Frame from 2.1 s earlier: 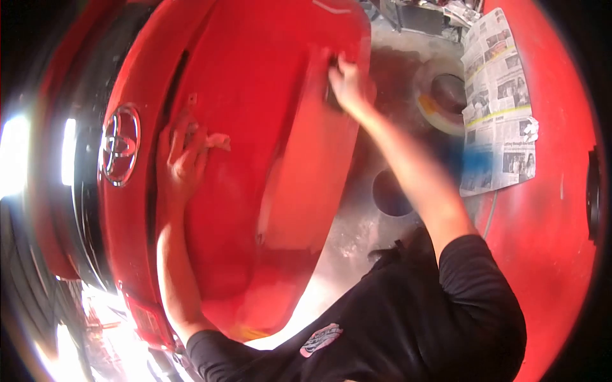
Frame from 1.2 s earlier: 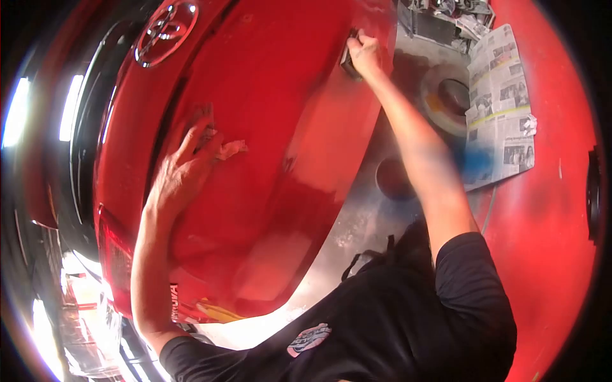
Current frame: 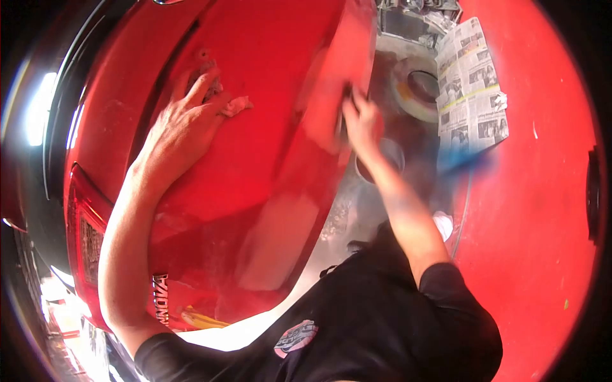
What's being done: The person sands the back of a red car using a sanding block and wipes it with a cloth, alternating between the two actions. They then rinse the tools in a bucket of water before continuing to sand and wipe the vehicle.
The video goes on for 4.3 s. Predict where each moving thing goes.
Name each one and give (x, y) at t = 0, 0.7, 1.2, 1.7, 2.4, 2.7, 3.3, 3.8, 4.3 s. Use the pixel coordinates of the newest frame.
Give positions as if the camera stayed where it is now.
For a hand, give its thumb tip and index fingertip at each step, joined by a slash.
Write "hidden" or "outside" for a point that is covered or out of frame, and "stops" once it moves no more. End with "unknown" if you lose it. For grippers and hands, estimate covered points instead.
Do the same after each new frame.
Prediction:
sanding block: (344, 113) (355, 107) (349, 119) (340, 131) (330, 179) (330, 139) (312, 154) (309, 117) (322, 154)
light blue cloth: (224, 99) (226, 93) (227, 95) (215, 122) stops
yellow-backed sandpaper sheet: (341, 119) (352, 113) (347, 125) (336, 137) (327, 185) (327, 145) (308, 161) (306, 124) (318, 161)
left hand: (220, 113)/(229, 94) (218, 110)/(230, 93) (212, 106)/(230, 91) (206, 133)/(231, 125) (220, 137)/(237, 125) stops
right hand: (346, 98)/(353, 85) (358, 89)/(365, 76) (348, 105)/(357, 85) (341, 114)/(350, 97) (333, 161)/(344, 140) (331, 134)/(343, 113) (313, 135)/(325, 112) (313, 115)/(322, 94) (323, 143)/(335, 120)

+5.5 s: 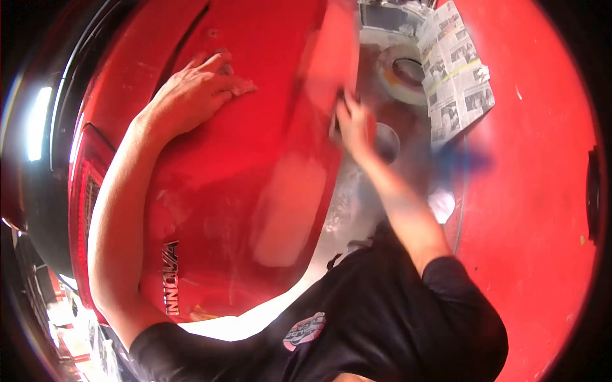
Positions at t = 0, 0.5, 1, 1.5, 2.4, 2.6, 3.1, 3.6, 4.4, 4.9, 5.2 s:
sanding block: (338, 115) (341, 129) (337, 92) (341, 63) (335, 113) (327, 107) (326, 83) (329, 99) (321, 69) (327, 107) (325, 53)
yellow-backed sandpaper sheet: (336, 121) (340, 136) (336, 99) (339, 68) (333, 120) (325, 114) (324, 90) (328, 105) (320, 76) (326, 114) (324, 60)
right hand: (338, 105)/(344, 89) (341, 111)/(347, 96) (338, 78)/(342, 66) (342, 61)/(345, 53) (336, 107)/(342, 90) (329, 95)/(336, 79) (328, 76)/(334, 64) (329, 87)/(335, 71) (319, 61)/(323, 48) (325, 86)/(332, 69) (325, 44)/(331, 33)

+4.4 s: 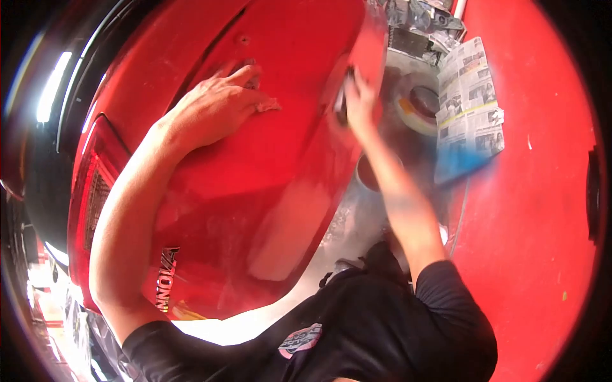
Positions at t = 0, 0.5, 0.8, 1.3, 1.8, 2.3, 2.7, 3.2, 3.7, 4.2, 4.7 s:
sanding block: (345, 95) (344, 135) (351, 79) (356, 126) (345, 169) (338, 119) (335, 137) (423, 151) (453, 195) (448, 185) (415, 190)
light blue cloth: (260, 97) (258, 99) (260, 98) (260, 99) (261, 101) (261, 101) (262, 100) (322, 118) (370, 26) (369, 56) (304, 157)
yellow-backed sandpaper sheet: (342, 102) (341, 141) (349, 85) (353, 133) (341, 175) (335, 126) (331, 144) (421, 154) (452, 199) (447, 189) (416, 195)
left hand: (259, 109)/(272, 103) (257, 107)/(271, 101) (258, 108)/(274, 102) (255, 105)/(272, 101) (252, 106)/(272, 102) (253, 106)/(275, 103) (255, 108)/(277, 104) (326, 148)/(338, 134) (372, 30)/(369, 25) (362, 58)/(364, 54) (327, 188)/(327, 183)
right hand: (345, 87)/(351, 75) (346, 114)/(356, 97) (353, 69)/(360, 59) (358, 113)/(366, 98) (348, 149)/(357, 132) (342, 106)/(346, 94) (339, 118)/(343, 106) (424, 138)/(425, 130) (455, 185)/(457, 182) (448, 177)/(449, 172) (412, 178)/(412, 166)

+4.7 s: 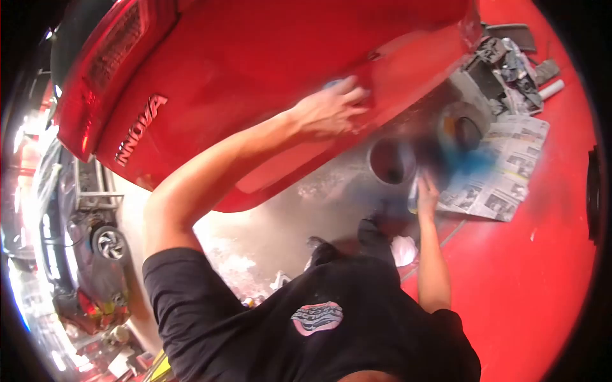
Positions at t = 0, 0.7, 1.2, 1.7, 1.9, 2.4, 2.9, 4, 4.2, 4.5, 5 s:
sanding block: (416, 191) (374, 212) (349, 189) (363, 207) (375, 204) (425, 164) (430, 154) (427, 140) (436, 131) (455, 131) (461, 142)
light blue cloth: (337, 87) (215, 190) (223, 247) (261, 235) (305, 211) (409, 170) (421, 154) hidden hidden hidden (442, 136)
yellow-backed sandpaper sheet: (414, 196) (372, 218) (345, 185) (364, 215) (375, 212) (425, 170) (430, 159) (425, 139) (434, 131) (454, 131) (458, 142)
left hand: (342, 127)/(344, 123) (222, 213)/(224, 203) (225, 250)/(222, 247) (259, 238)/(259, 236) (303, 214)/(305, 211) (412, 156)/(411, 159) (427, 141)/(425, 143) (429, 141)/(424, 144) (435, 134)/(433, 138) (449, 130)/(447, 135) (445, 130)/(441, 129)
right hand: (420, 178)/(426, 170) (368, 203)/(375, 188) (349, 207)/(356, 190) (360, 197)/(366, 186) (379, 194)/(384, 182) (428, 162)/(431, 147) (434, 153)/(435, 139) (430, 146)/(434, 134) (439, 138)/(440, 129) (463, 131)/(460, 127) (461, 144)/(462, 142)

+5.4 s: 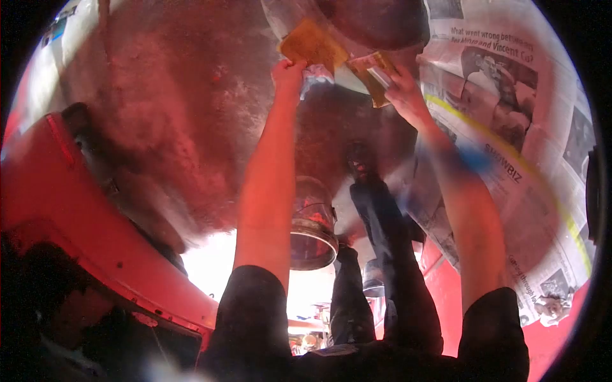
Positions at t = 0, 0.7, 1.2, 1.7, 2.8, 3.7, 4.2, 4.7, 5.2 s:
sanding block: (382, 76) (282, 260) outside outside outside outside outside outside outside
light blue cloth: (314, 82) (305, 287) outside outside outside outside outside outside outside
yellow-backed sandpaper sheet: (312, 47) (268, 274) outside outside outside outside outside outside outside
left hand: (304, 60)/(300, 62) (294, 273)/(295, 259) outside outside outside outside outside outside outside
right hand: (388, 89)/(382, 69) (302, 274)/(291, 251) outside outside outside outside outside outside outside

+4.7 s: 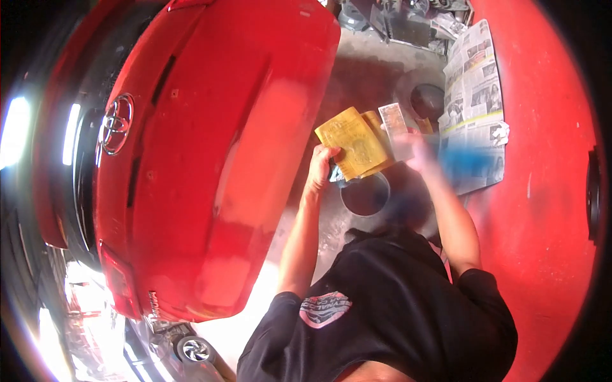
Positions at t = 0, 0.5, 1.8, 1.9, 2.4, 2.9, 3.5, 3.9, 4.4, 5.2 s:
sanding block: (395, 130) (395, 113) (372, 132) (366, 131) (351, 143) (366, 181) hidden hidden hidden (287, 198)
light blue cloth: (337, 175) (337, 179) (339, 181) (340, 180) (352, 178) (358, 181) (331, 165) (299, 148) (230, 114) (200, 254)
yellow-backed sandpaper sheet: (352, 142) (357, 135) (342, 152) (343, 150) (345, 152) (364, 182) hidden hidden hidden (286, 193)
left hand: (335, 149)/(346, 143) (338, 150)/(345, 142) (335, 150)/(340, 139) (336, 148)/(340, 136) (339, 149)/(349, 144) (361, 182)/(363, 185) (364, 206)/(363, 204) (356, 197)/(356, 196) (265, 130)/(262, 119) (197, 264)/(192, 255)
right hand: (398, 137)/(386, 129) (399, 127)/(382, 111) (370, 143)/(372, 132) (364, 140)/(369, 124) (358, 154)/(358, 137) (365, 187)/(365, 175) (367, 198)/(369, 196) (373, 191)/(374, 190) (379, 160)/(386, 157) (294, 213)/(288, 184)

